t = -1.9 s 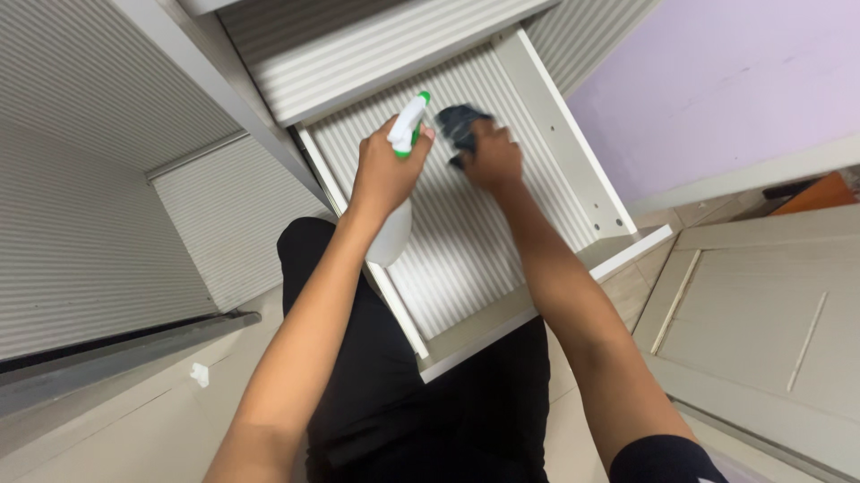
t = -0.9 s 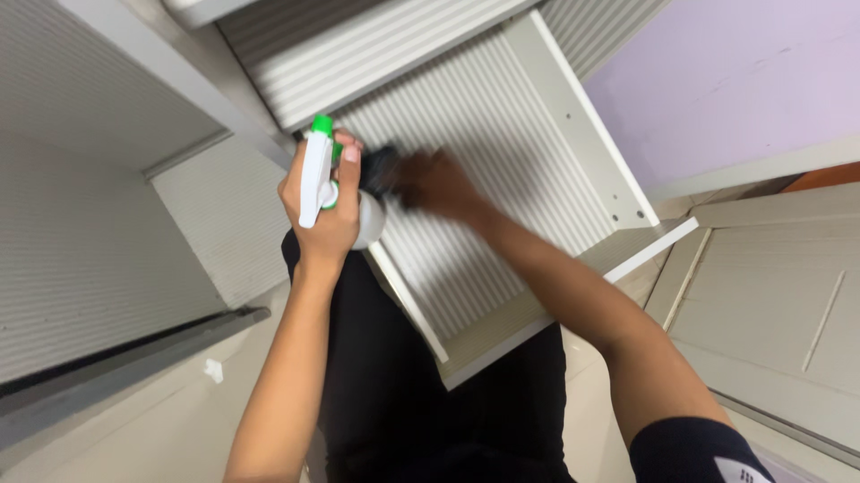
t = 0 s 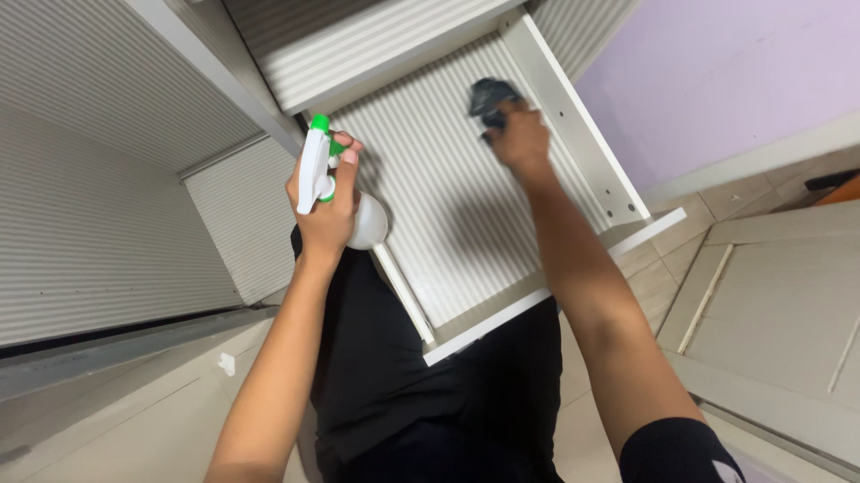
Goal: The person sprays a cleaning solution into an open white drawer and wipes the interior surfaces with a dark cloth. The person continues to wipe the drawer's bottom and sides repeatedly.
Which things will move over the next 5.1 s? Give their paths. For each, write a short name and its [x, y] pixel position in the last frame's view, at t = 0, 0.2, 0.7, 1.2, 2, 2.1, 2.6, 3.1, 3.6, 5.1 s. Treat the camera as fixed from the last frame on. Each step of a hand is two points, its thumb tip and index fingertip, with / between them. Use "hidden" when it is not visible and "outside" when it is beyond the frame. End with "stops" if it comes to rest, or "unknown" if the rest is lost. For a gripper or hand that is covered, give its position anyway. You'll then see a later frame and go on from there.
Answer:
white spray bottle with green nozzle: [341, 192] [344, 196] [343, 199] [344, 197] [351, 187] [355, 186] [370, 185] [370, 172] [380, 32] [417, 202]
dark patterned cloth: [492, 103] [499, 112] [490, 183] [411, 262] [434, 240] [429, 245] [523, 171] [487, 208] [482, 210] [492, 187]
left hand: [352, 152]/[348, 141] [354, 159]/[347, 137] [358, 161]/[356, 142] [366, 155]/[360, 141] [374, 146]/[371, 134] [379, 147]/[374, 133] [398, 155]/[390, 130] [401, 130]/[403, 112] outside [448, 163]/[447, 165]
right hand: [488, 133]/[499, 105] [478, 147]/[499, 110] [505, 218]/[495, 175] [425, 307]/[398, 262] [442, 278]/[434, 226] [442, 287]/[428, 240] [518, 213]/[524, 168] [494, 229]/[489, 190] [484, 231]/[487, 197] [494, 208]/[503, 166]

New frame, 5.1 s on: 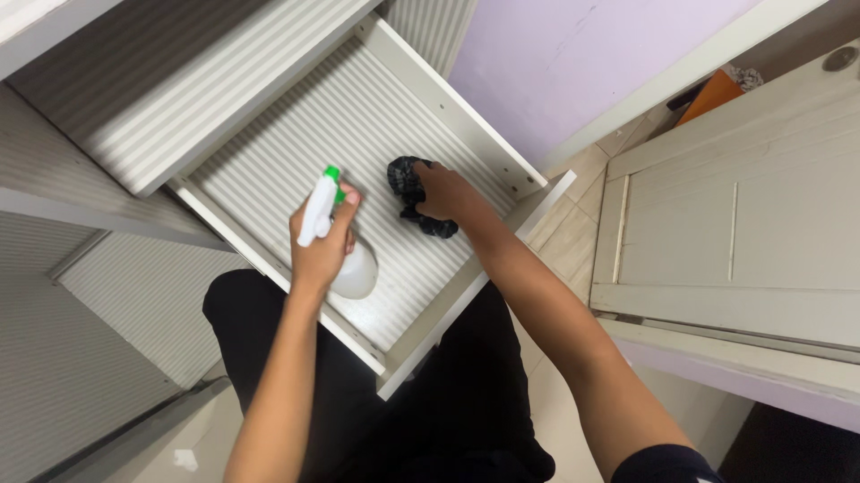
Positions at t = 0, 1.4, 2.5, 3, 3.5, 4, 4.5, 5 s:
white spray bottle with green nozzle: [339, 241] [290, 299] [283, 310] [279, 310] [266, 310] stops
dark patterned cloth: [414, 192] [444, 150] [371, 161] [385, 126] [319, 269] [402, 184] [471, 200] [374, 302]
left hand: [357, 193]/[357, 194] [349, 241]/[320, 250] [299, 247]/[303, 243] [298, 243]/[301, 254] [277, 241]/[287, 252] [287, 236]/[294, 251] [296, 236]/[300, 253] [293, 237]/[296, 258]
right hand: [423, 212]/[418, 168] [449, 168]/[460, 132] [369, 210]/[373, 168] [394, 165]/[399, 122] [350, 302]/[317, 266] [416, 238]/[415, 211] [468, 222]/[478, 201] [380, 324]/[385, 309]

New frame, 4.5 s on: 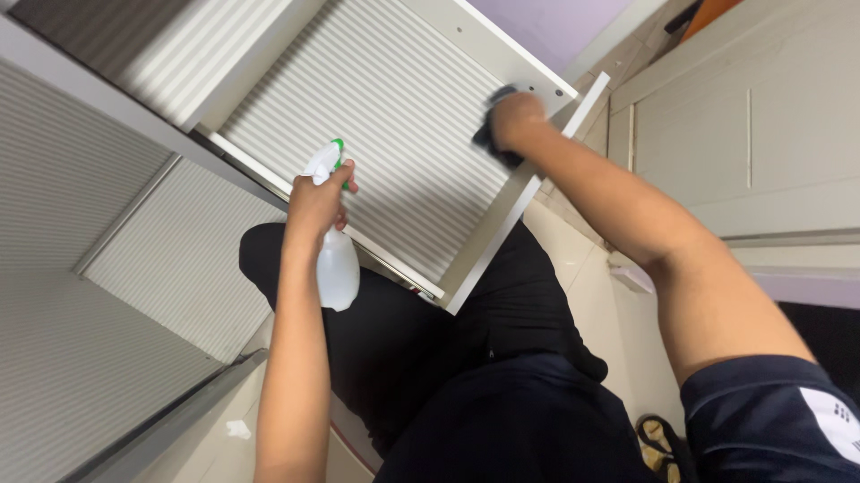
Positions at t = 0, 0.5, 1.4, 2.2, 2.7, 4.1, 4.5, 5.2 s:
white spray bottle with green nozzle: [333, 233] [331, 234] [330, 235] [334, 237] [331, 234] [318, 233] [319, 231] [299, 222]
dark patterned cloth: [497, 127] [417, 238] [420, 222] [466, 159] [465, 158] [463, 159] [464, 159] [352, 81]
left hand: [349, 161]/[353, 180] [346, 162]/[351, 185] [345, 161]/[350, 181] [354, 171]/[345, 196] [343, 160]/[345, 178] [331, 163]/[327, 190] [329, 161]/[327, 186] [300, 154]/[305, 177]
right hand: [497, 149]/[503, 128] [426, 257]/[427, 244] [429, 226]/[434, 213] [451, 194]/[438, 158] [446, 196]/[446, 160] [444, 195]/[442, 162] [447, 197]/[446, 165] [369, 92]/[352, 71]

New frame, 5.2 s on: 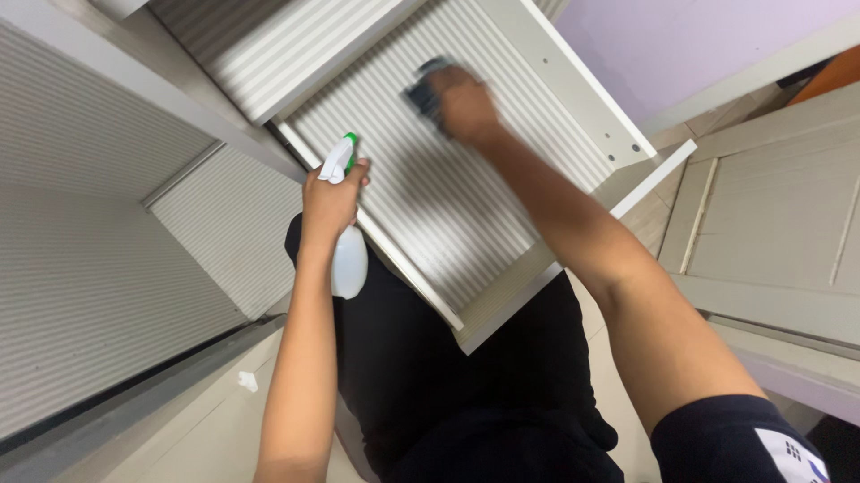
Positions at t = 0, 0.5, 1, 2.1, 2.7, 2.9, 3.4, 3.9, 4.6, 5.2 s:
dark patterned cloth: [430, 91] [379, 149] [483, 75] [370, 120] [333, 116] [402, 45] [331, 119] [462, 32] [378, 111] [459, 81]
left hand: [365, 161]/[363, 183] [361, 157]/[362, 178] [362, 158]/[364, 180] [357, 143]/[361, 165] [357, 144]/[361, 167] [356, 146]/[359, 171] [350, 163]/[351, 178] [347, 169]/[350, 172] [351, 173]/[352, 172] [353, 178]/[356, 176]
right hand: [443, 106]/[433, 81] [372, 199]/[360, 166] [468, 104]/[492, 67] [374, 165]/[363, 133] [361, 152]/[338, 116] [405, 68]/[410, 27] [347, 144]/[335, 110] [454, 56]/[474, 21] [389, 143]/[383, 102] [460, 111]/[468, 74]

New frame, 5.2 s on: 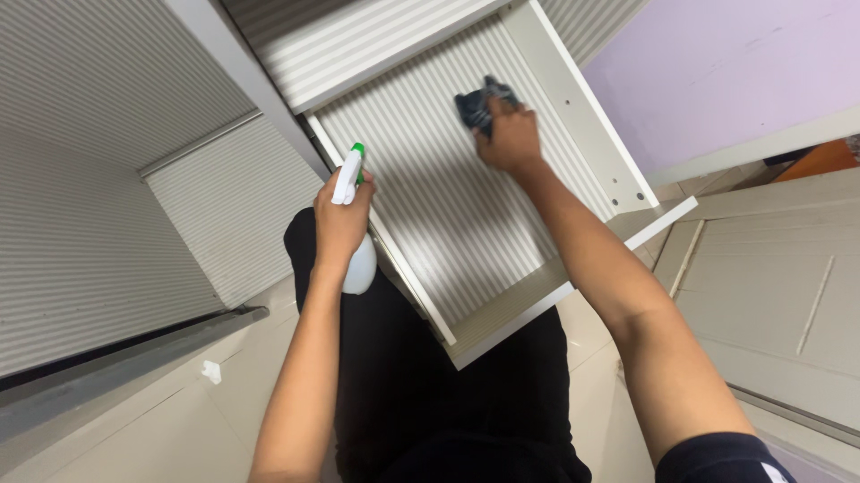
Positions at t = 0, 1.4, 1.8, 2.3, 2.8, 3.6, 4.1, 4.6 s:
white spray bottle with green nozzle: [355, 228] [347, 260] [349, 256] stops
dark patterned cloth: [482, 106] [504, 92] [415, 139] [452, 121] [391, 161] [426, 134] [492, 96] [498, 92]
left hand: [367, 183]/[370, 182] [380, 196]/[366, 203] [376, 192]/[364, 200] [371, 190]/[368, 203] [368, 188]/[367, 191] [366, 189]/[367, 205] [364, 187]/[367, 199] [371, 187]/[367, 197]
right hand: [478, 134]/[491, 101] [490, 118]/[514, 88] [420, 169]/[406, 137] [455, 145]/[453, 112] [401, 197]/[385, 155] [422, 170]/[423, 118] [486, 115]/[504, 82] [488, 117]/[511, 81]

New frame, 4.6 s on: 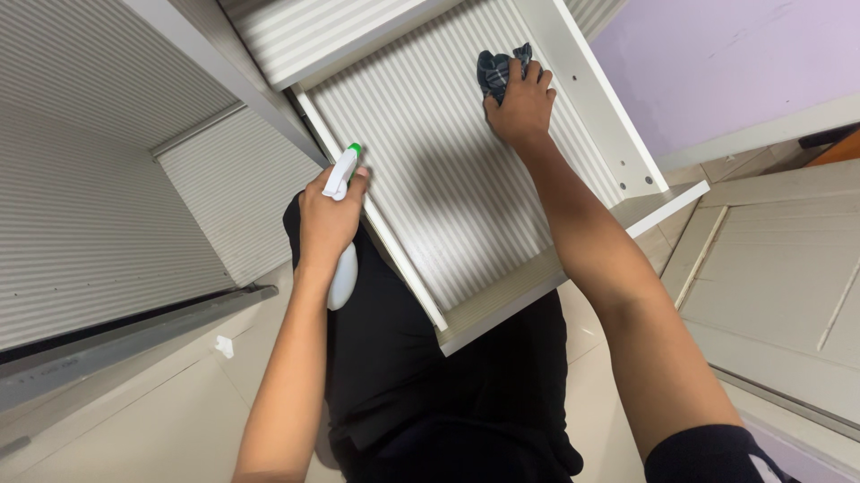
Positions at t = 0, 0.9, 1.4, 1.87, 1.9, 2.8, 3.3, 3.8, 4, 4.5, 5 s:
white spray bottle with green nozzle: [341, 235] [342, 237] [346, 236] [341, 243] [343, 246] [347, 249] [348, 241] [367, 257] [383, 250] [405, 185] [378, 194]
dark patterned cloth: [501, 74] [416, 121] [407, 143] [549, 151] [552, 152] [431, 212] [457, 224] [444, 234] [516, 219] [543, 213] [500, 205]
left hand: [363, 171]/[360, 182] [365, 172]/[358, 172] [369, 172]/[358, 169] [376, 183]/[364, 186] [379, 187]/[367, 191] [406, 203]/[394, 198] [403, 200]/[387, 191] [422, 207]/[403, 206] [438, 199]/[423, 208] [453, 143]/[437, 142] [404, 150]/[398, 148]
right hand: [490, 101]/[515, 63] [426, 148]/[422, 113] [419, 170]/[408, 142] [539, 172]/[545, 130] [548, 170]/[556, 130] [451, 222]/[428, 209] [477, 245]/[458, 227] [456, 251]/[442, 235] [517, 229]/[509, 204] [546, 232]/[548, 193] [500, 223]/[494, 203]

